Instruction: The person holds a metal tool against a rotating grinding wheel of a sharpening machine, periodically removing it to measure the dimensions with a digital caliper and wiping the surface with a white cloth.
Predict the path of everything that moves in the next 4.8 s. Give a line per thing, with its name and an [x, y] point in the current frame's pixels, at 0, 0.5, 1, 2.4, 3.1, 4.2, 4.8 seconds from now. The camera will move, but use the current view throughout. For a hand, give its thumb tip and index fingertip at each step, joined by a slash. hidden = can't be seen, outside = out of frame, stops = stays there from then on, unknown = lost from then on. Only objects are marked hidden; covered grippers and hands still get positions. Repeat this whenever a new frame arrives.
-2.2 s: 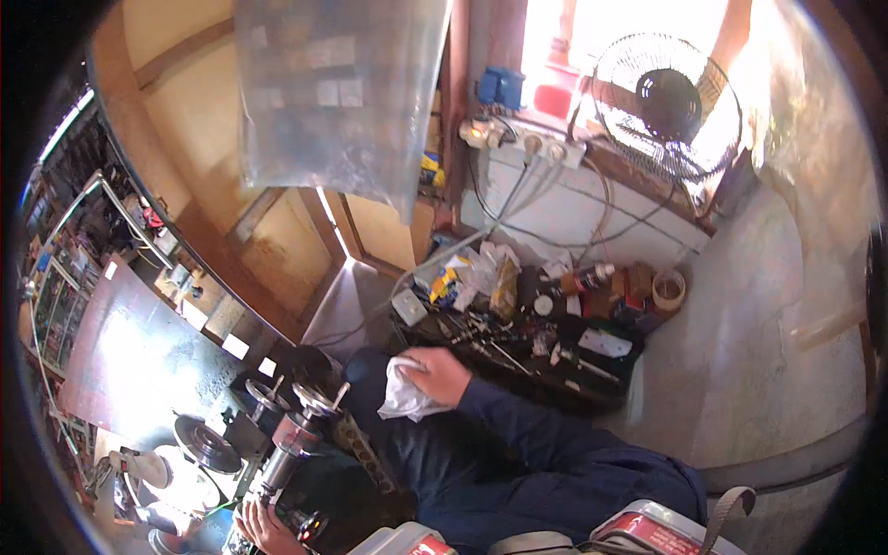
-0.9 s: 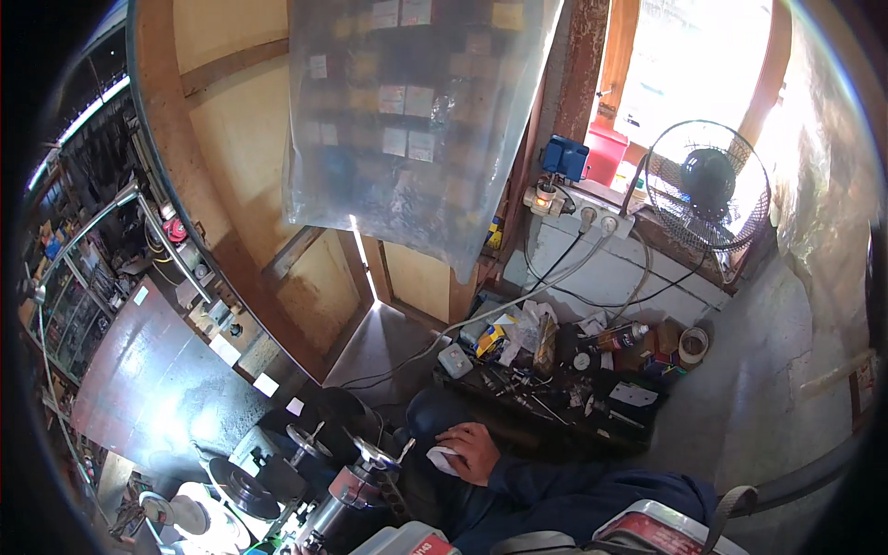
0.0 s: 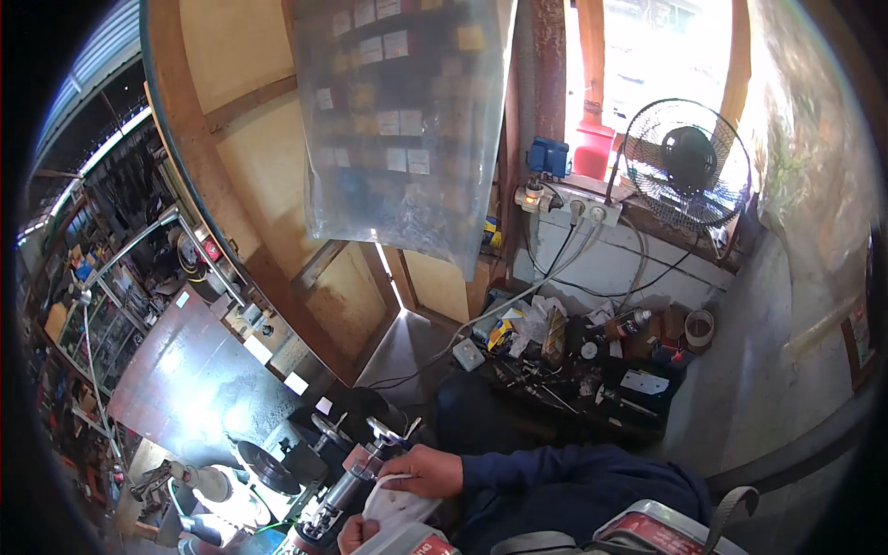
white cloth: [397, 505] [385, 504] [393, 495] [358, 535] [290, 478] stops
left hand: [391, 518]/[377, 495] [416, 513]/[395, 490] [376, 510]/[349, 489] [333, 547]/[326, 537] [276, 484]/[272, 478] [289, 487]/[290, 479] [290, 483]/[296, 479]
right hand: [390, 492]/[380, 487] [423, 446]/[413, 444] [428, 468]/[415, 446] [362, 507]/[352, 498] [254, 451]/[251, 441] [269, 458]/[279, 470] unknown

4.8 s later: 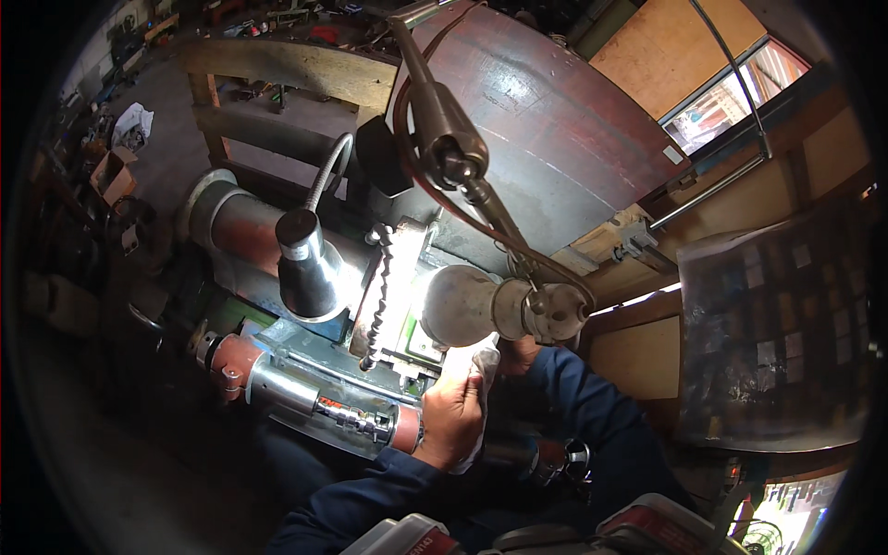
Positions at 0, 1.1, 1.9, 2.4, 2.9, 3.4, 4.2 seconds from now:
white cloth: [472, 366] [468, 366] [471, 361] [471, 358] [469, 360] [469, 360] [461, 455]
left hand: [473, 375]/[476, 374] [473, 376]/[477, 375] [473, 376]/[476, 382] [475, 376]/[479, 371] [473, 376]/[477, 369] [477, 376]/[479, 369] [450, 379]/[462, 393]

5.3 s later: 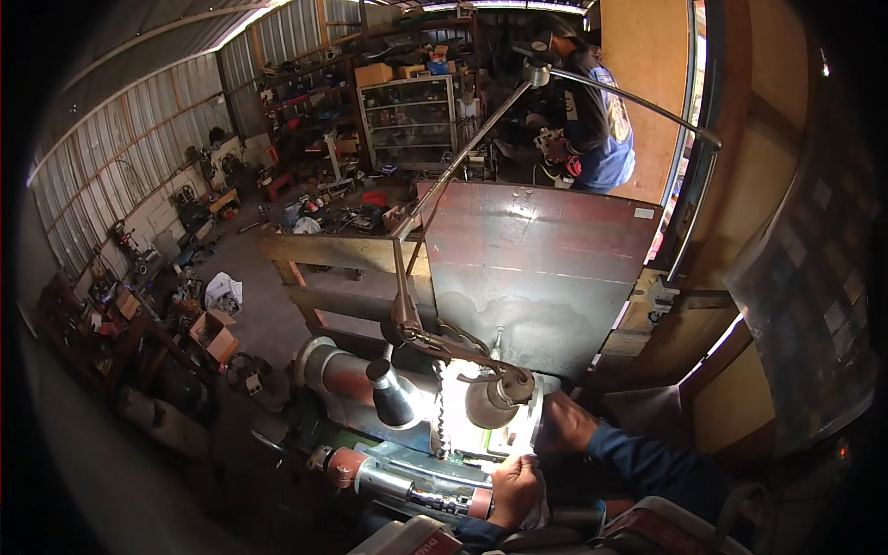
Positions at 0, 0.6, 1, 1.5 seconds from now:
white cloth: [534, 497] [535, 501] [623, 528] outside
left hand: [528, 456]/[534, 460] [521, 450]/[529, 454] [607, 514]/[623, 509] [643, 535]/[648, 531]
right hand: [541, 445]/[547, 397] [544, 447]/[545, 403] [624, 540]/[631, 499] outside

